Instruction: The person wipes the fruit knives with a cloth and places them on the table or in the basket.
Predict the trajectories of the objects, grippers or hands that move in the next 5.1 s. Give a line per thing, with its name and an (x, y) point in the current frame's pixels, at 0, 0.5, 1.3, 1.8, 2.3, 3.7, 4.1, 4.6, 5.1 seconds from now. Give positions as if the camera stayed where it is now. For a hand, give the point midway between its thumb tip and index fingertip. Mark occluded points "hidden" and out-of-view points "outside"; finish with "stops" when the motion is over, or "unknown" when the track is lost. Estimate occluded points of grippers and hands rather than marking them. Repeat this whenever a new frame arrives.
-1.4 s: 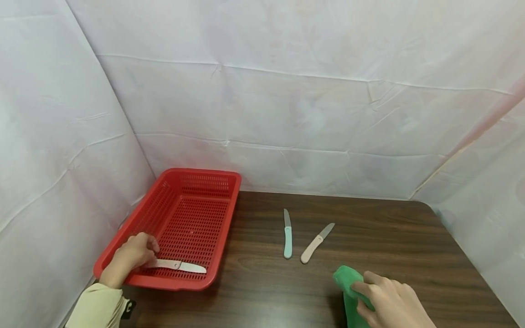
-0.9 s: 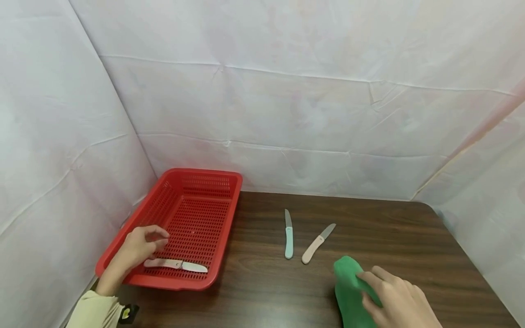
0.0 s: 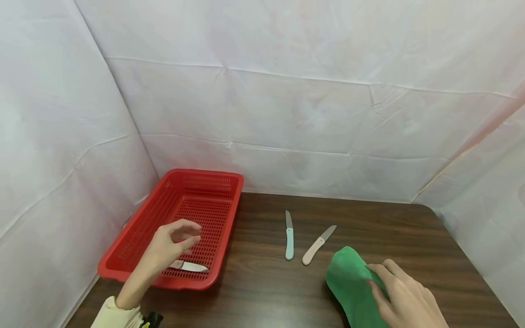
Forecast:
left hand: (197, 236) (217, 236) (241, 239) (255, 241) (268, 244) (292, 247) (288, 248) (283, 241) (276, 234)

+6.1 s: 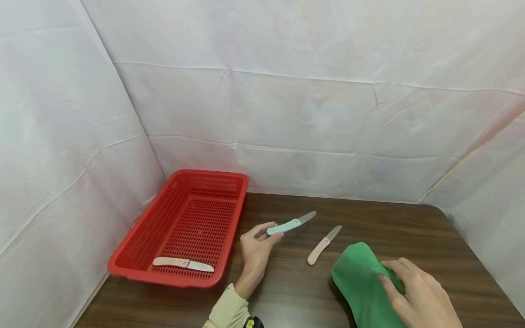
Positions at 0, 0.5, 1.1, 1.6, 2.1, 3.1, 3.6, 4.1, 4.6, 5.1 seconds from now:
mint-handled fruit knife: (291, 224) (294, 227) (291, 238) (291, 255) (297, 266) (296, 269) (292, 267) (292, 268) (293, 269) (298, 270)
green cloth: (364, 285) (365, 283) (366, 279) (365, 273) (354, 272) (339, 274) (347, 279) (350, 274) (346, 273) (335, 268)
left hand: (275, 232) (276, 234) (269, 245) (264, 260) (270, 271) (268, 276) (263, 271) (263, 272) (265, 273) (269, 276)
right hand: (379, 276) (379, 273) (385, 267) (384, 258) (363, 260) (335, 283) (356, 275) (363, 269) (351, 269) (327, 286)

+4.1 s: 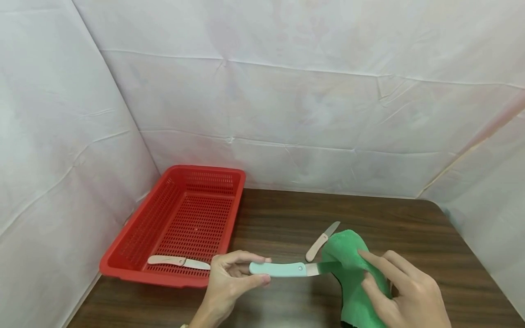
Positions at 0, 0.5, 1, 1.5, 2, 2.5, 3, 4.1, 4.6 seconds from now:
green cloth: (354, 275) (351, 275) (339, 269) (341, 277) (348, 286) (362, 279) (354, 278) (341, 278) (350, 285)
right hand: (367, 270) (356, 271) (331, 289) (338, 287) (353, 283) (373, 273) (360, 274) (335, 290) (354, 284)

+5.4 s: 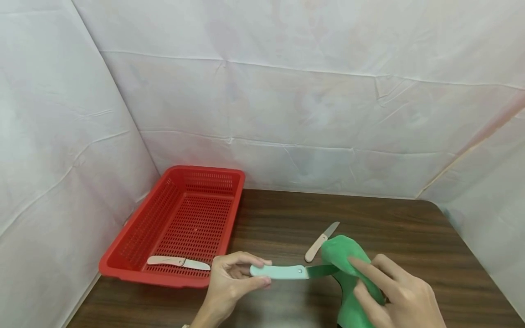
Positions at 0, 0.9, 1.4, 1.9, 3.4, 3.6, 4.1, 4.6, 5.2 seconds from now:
green cloth: (351, 278) (335, 273) (352, 284) (354, 287) (355, 278) (347, 278) (336, 271) (332, 275) (348, 283)
right hand: (359, 276) (329, 290) (353, 287) (358, 290) (363, 272) (354, 272) (320, 286) (330, 285) (349, 277)

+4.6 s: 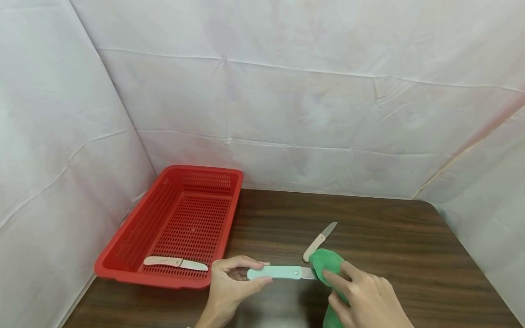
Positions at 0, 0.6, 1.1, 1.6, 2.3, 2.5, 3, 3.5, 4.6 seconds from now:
mint-handled fruit knife: (293, 272) (291, 269) (294, 270) (296, 271) (290, 270) (288, 269) (284, 267) (286, 267) (289, 267)
green cloth: (331, 275) (347, 282) (344, 278) (331, 272) (330, 274) (330, 275) (338, 281) (343, 277) (326, 267)
right hand: (329, 285) (347, 277) (347, 272) (322, 283) (325, 288) (329, 285) (338, 279) (347, 272) (312, 284)

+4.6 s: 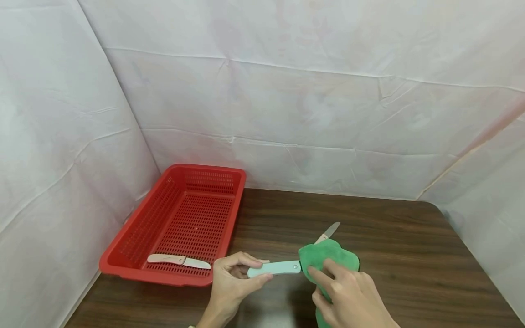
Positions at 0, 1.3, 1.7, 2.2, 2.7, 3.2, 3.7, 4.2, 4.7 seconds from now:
mint-handled fruit knife: (291, 267) (285, 265) (286, 265) (292, 264) (290, 263) (273, 255) (248, 245) (222, 236) (199, 232)
green cloth: (328, 267) (340, 278) (337, 277) (328, 269) (331, 269) (350, 280) (360, 282) (365, 284) (366, 285)
left hand: (263, 275) (257, 273) (259, 273) (264, 272) (262, 271) (242, 260) (217, 246) (189, 234) (167, 229)
right hand: (314, 284) (343, 274) (341, 274) (319, 278) (322, 284) (349, 284) (363, 283) (367, 284) (370, 284)

